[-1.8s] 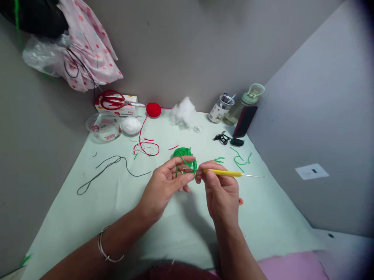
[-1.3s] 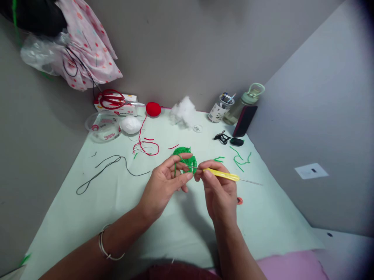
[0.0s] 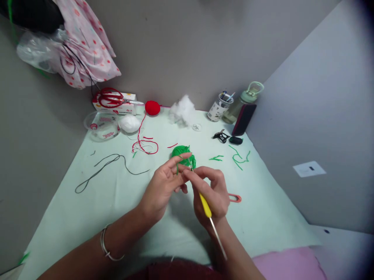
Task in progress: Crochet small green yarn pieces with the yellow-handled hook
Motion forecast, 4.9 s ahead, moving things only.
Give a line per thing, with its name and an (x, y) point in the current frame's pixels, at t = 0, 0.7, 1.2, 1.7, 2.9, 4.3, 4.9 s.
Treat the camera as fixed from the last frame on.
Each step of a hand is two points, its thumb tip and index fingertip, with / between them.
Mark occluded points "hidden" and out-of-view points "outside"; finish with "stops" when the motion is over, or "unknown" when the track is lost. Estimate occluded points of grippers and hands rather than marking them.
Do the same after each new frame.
yellow-handled crochet hook: (205, 205) (220, 172) (222, 171) (229, 167) (230, 206) (233, 185) (210, 198)
right hand: (192, 178)/(188, 171) (204, 167)/(200, 163) (208, 168)/(200, 169) (216, 165)/(208, 168) (204, 185)/(193, 183) (210, 177)/(201, 175) (197, 175)/(189, 171)

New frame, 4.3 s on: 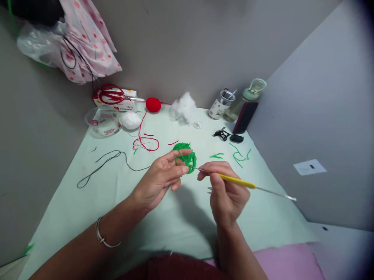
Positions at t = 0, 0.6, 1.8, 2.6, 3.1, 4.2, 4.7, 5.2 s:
yellow-handled crochet hook: (234, 180) (211, 193) (228, 162) (227, 166) (231, 165) (238, 168) (233, 166) (228, 195)
left hand: (194, 167)/(193, 153) (198, 169)/(196, 154) (198, 170)/(200, 157) (200, 171)/(198, 159) (197, 170)/(197, 158) (196, 166)/(195, 154) stops
right hand: (211, 172)/(202, 170) (198, 171)/(190, 166) (217, 160)/(209, 164) (215, 164)/(207, 167) (217, 162)/(209, 163) (220, 166)/(211, 166) (218, 163)/(208, 165) (201, 179)/(194, 172)

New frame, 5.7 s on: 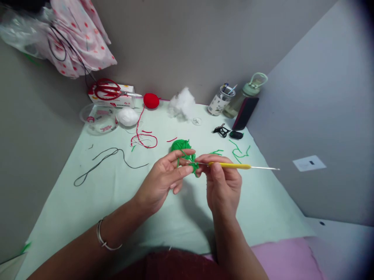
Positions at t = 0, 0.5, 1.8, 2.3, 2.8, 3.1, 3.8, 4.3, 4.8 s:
yellow-handled crochet hook: (229, 165) (230, 163) (222, 179) (225, 166) (236, 176) (205, 201) (238, 168) (233, 161) (218, 192)
right hand: (214, 161)/(206, 161) (214, 160)/(206, 160) (199, 169)/(193, 164) (209, 161)/(201, 160) (212, 170)/(204, 166) (197, 173)/(190, 168) (212, 164)/(204, 161) (217, 160)/(207, 162) (202, 171)/(193, 167)

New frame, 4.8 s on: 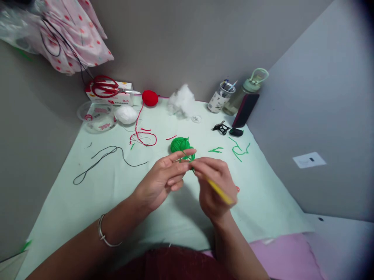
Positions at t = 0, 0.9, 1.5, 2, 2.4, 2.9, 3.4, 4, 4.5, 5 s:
yellow-handled crochet hook: (218, 190) (228, 165) (228, 160) (236, 163) (235, 184) (235, 184) (225, 189) (231, 181) (244, 176) (234, 162)
left hand: (195, 162)/(196, 151) (196, 164)/(196, 151) (195, 163)/(195, 151) (193, 164)/(193, 152) (195, 165)/(192, 150) (194, 164)/(193, 151) (188, 166)/(190, 149) (187, 166)/(192, 151) (194, 162)/(195, 149) (195, 165)/(195, 149)
right hand: (202, 169)/(193, 165) (208, 161)/(201, 160) (213, 159)/(204, 161) (217, 161)/(207, 162) (208, 173)/(200, 170) (207, 173)/(200, 169) (202, 173)/(195, 172) (205, 170)/(198, 169) (212, 167)/(204, 164) (217, 160)/(207, 161)

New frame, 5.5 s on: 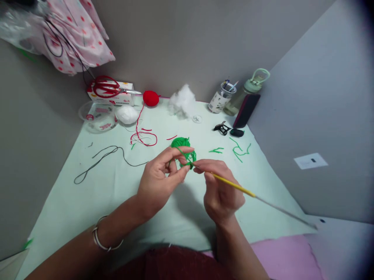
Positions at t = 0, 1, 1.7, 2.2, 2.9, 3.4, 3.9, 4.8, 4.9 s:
yellow-handled crochet hook: (231, 184) (238, 162) (235, 181) (245, 172) (231, 163) (237, 165) (207, 202) (217, 190) (239, 169)
left hand: (191, 167)/(192, 151) (192, 158)/(194, 152) (192, 165)/(194, 151) (193, 161)/(196, 151) (193, 160)/(195, 151) (192, 164)/(194, 151) (193, 161)/(194, 150) (193, 161)/(196, 152) (191, 159)/(194, 152)
right hand: (203, 172)/(196, 167) (216, 159)/(206, 158) (209, 171)/(202, 166) (215, 165)/(205, 163) (214, 160)/(205, 159) (218, 163)/(208, 162) (196, 174)/(190, 168) (200, 169)/(194, 162) (211, 163)/(203, 160)

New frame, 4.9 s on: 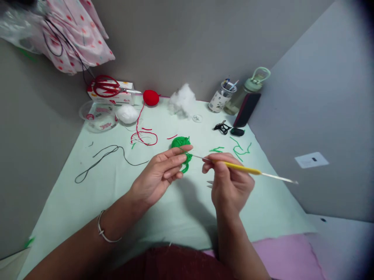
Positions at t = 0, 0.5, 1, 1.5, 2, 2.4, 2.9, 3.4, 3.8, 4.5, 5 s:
yellow-handled crochet hook: (238, 167) (231, 162) (229, 153) (231, 156) (232, 187) (245, 169) (236, 161) (202, 199) (229, 166) (227, 164) (231, 160)
left hand: (191, 157)/(194, 150) (196, 162)/(196, 148) (193, 160)/(196, 150) (196, 164)/(196, 150) (194, 166)/(193, 150) (192, 158)/(194, 148) (195, 162)/(195, 149) (198, 165)/(197, 150) (198, 163)/(197, 149) (197, 163)/(197, 151) (195, 163)/(195, 150)
right hand: (211, 162)/(203, 158) (213, 159)/(205, 158) (219, 151)/(210, 156) (218, 156)/(208, 158) (205, 173)/(196, 168) (217, 164)/(208, 161) (219, 159)/(207, 159) (192, 172)/(190, 163) (213, 160)/(204, 158) (209, 159)/(201, 158) (215, 157)/(206, 158)

